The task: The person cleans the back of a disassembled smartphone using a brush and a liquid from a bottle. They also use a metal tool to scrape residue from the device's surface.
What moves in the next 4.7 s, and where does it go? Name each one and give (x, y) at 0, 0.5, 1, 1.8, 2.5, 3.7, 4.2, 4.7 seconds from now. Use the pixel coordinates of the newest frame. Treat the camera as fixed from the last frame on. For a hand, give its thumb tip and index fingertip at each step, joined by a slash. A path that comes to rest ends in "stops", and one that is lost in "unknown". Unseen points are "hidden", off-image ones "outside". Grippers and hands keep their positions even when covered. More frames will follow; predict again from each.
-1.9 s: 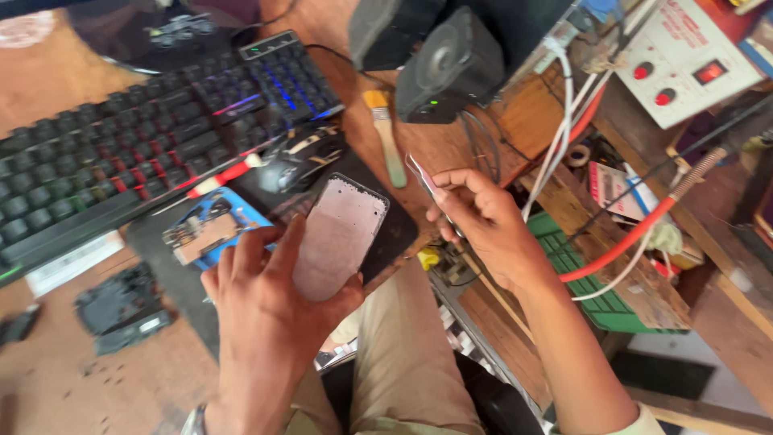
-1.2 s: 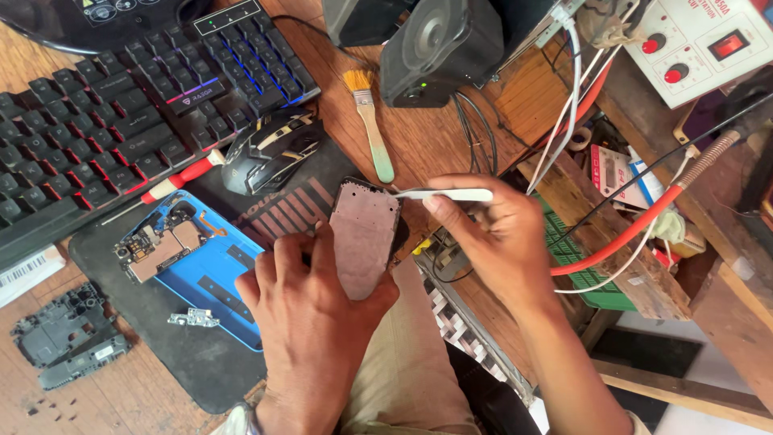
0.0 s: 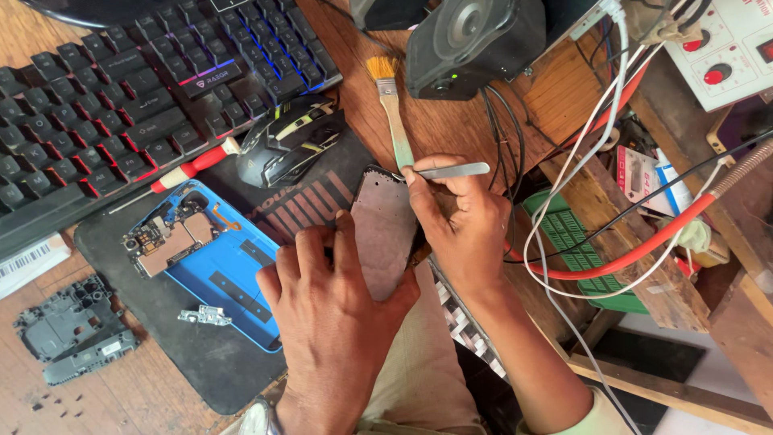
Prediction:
curved metal tweezers: (440, 173) (439, 175) (429, 162) (419, 159) (429, 162) (432, 162) (429, 161) (423, 163)
right hand: (413, 175)/(422, 168) (410, 176)/(422, 169) (398, 169)/(408, 161) (390, 166)/(397, 156) (392, 165)/(400, 160) (393, 165)/(401, 157) (395, 165)/(400, 159) (388, 166)/(394, 160)

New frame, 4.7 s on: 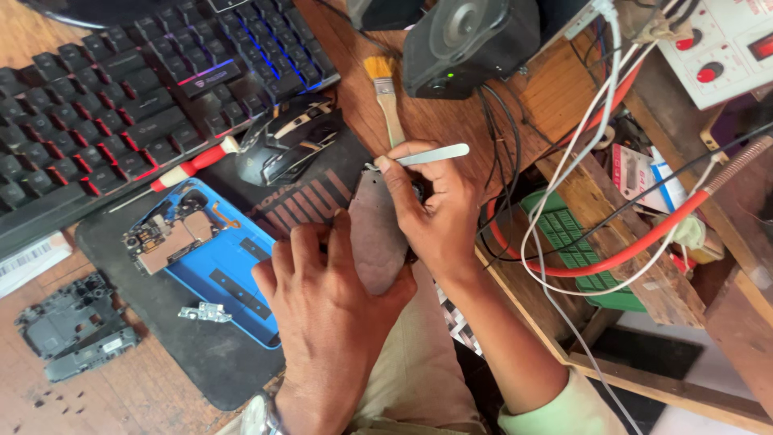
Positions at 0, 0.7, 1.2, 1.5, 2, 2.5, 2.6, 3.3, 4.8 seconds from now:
right hand: (383, 161)/(390, 155) (378, 164)/(384, 159) (388, 160)/(392, 155) (381, 164)/(387, 160) (377, 170)/(381, 162) (377, 175)/(383, 169) (378, 176)/(381, 170) (377, 183)/(382, 174) (392, 160)/(399, 154)

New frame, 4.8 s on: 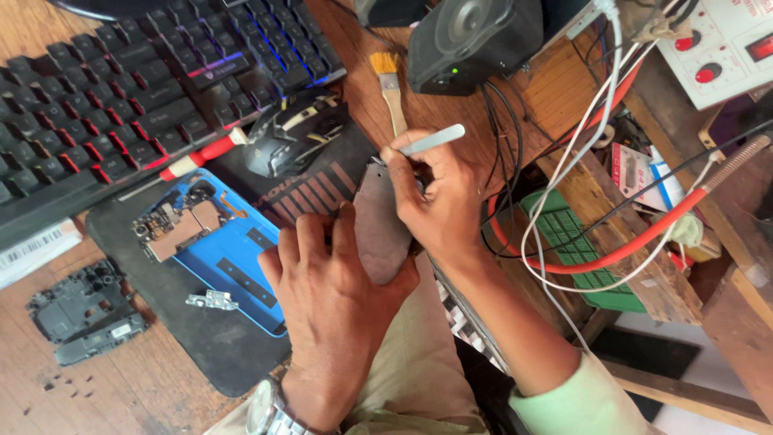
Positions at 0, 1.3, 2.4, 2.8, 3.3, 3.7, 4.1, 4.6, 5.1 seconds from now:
curved metal tweezers: (420, 145) (427, 151) (379, 121) (432, 133) (423, 172) (422, 168) (432, 162) (402, 143) (386, 150)
right hand: (393, 154)/(400, 148) (392, 156)/(396, 152) (383, 142)/(374, 134) (400, 148)/(403, 140) (390, 166)/(398, 164) (388, 165)/(395, 163) (394, 163)/(402, 160) (389, 152)/(385, 150) (386, 150)/(377, 146)

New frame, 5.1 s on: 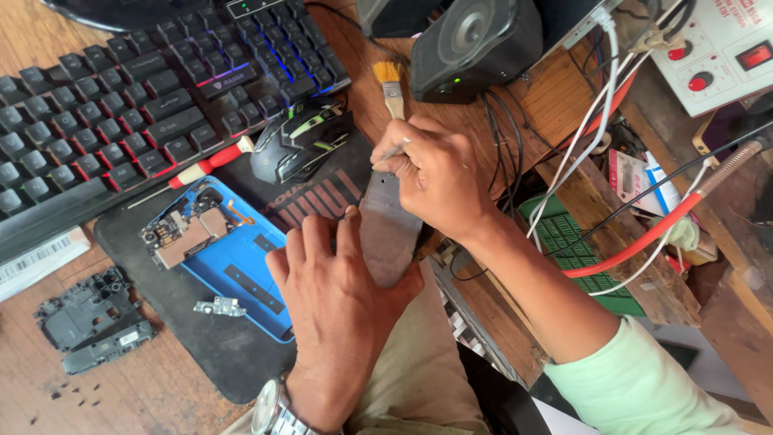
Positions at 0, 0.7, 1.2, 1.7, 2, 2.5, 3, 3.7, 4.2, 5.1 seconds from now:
curved metal tweezers: (391, 152) (389, 165) (428, 152) (429, 145) (430, 154) (423, 161) (421, 162) (455, 159) (430, 168) (514, 166)
right hand: (391, 152)/(383, 148) (402, 157)/(383, 155) (406, 156)/(398, 154) (394, 162)/(403, 153) (396, 163)/(402, 157) (392, 166)/(395, 159) (392, 163)/(393, 161) (415, 169)/(428, 164) (402, 172)/(402, 162) (469, 172)/(490, 167)

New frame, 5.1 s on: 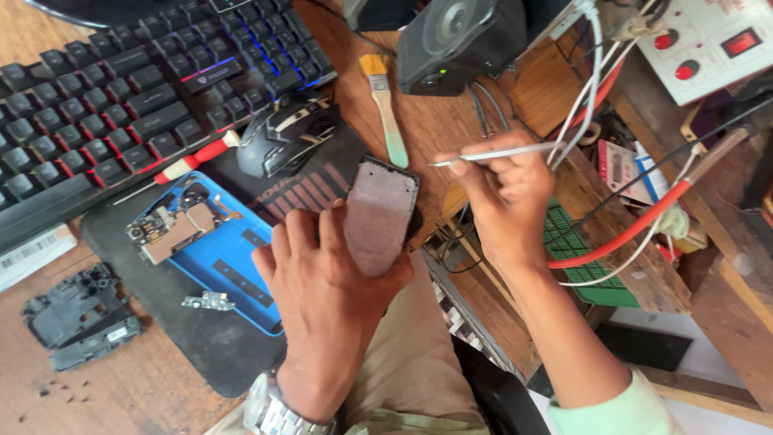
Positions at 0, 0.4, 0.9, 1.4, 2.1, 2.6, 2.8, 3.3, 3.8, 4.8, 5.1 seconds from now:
phone frame with grey metal plate: (378, 221) (368, 216) (374, 214) (374, 214) (374, 214) (374, 214) (374, 214) (382, 234) (399, 265) stops
curved metal tweezers: (498, 153) (518, 228) (523, 271) (513, 302) (489, 282) (540, 220) (523, 197) (493, 159) (450, 190) (407, 195) (412, 190)
left hand: (401, 261)/(339, 208) (405, 248)/(338, 183) (421, 262)/(434, 243) (399, 272)/(410, 259) (184, 356)/(198, 324) (272, 308)/(242, 276) (384, 288)/(334, 232) (401, 260)/(339, 199) (402, 269)/(334, 216) (397, 282)/(354, 232) (397, 282)/(356, 232)
right hand: (454, 162)/(474, 155) (474, 223)/(491, 218) (467, 262)/(491, 247) (456, 294)/(478, 278) (438, 284)/(457, 265) (504, 220)/(516, 207) (488, 199)/(492, 186) (464, 163)/(469, 155) (424, 191)/(434, 185) (380, 201)/(389, 195) (385, 195)/(396, 187)

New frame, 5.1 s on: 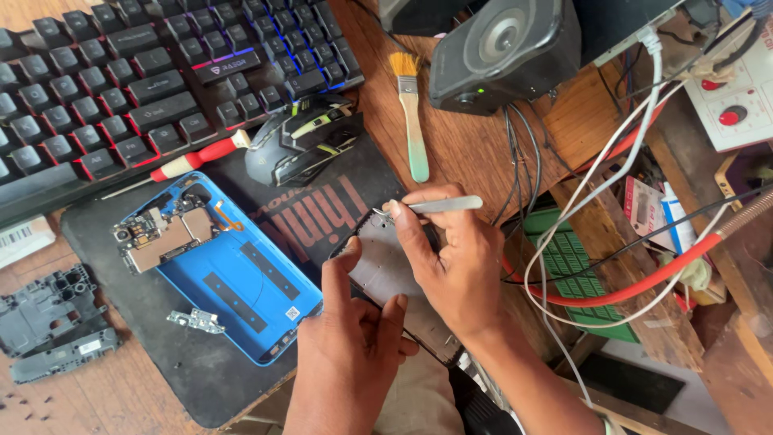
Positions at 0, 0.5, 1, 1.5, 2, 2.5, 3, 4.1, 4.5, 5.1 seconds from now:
phone frame with grey metal plate: (401, 284) (395, 287) (403, 288) (401, 285) (399, 283) (396, 282) (395, 277) (396, 268) stops
curved metal tweezers: (429, 207) (416, 221) (426, 241) (427, 236) (427, 230) (421, 209) (419, 207) (521, 282) (482, 232) (512, 152)
left hand: (398, 303)/(359, 242) (402, 301)/(359, 242) (404, 297)/(361, 239) (405, 293)/(359, 238) (402, 294)/(359, 237) (397, 294)/(359, 239) (390, 297)/(342, 228) (391, 286)/(324, 230) (395, 283)/(330, 230) (400, 281)/(335, 215)
right hand: (399, 208)/(411, 201) (392, 213)/(401, 209) (397, 225)/(405, 221) (397, 225)/(405, 220) (397, 216)/(408, 216) (387, 205)/(398, 207) (389, 204)/(399, 206) (487, 278)/(490, 268) (450, 242)/(460, 231) (476, 172)/(483, 152)

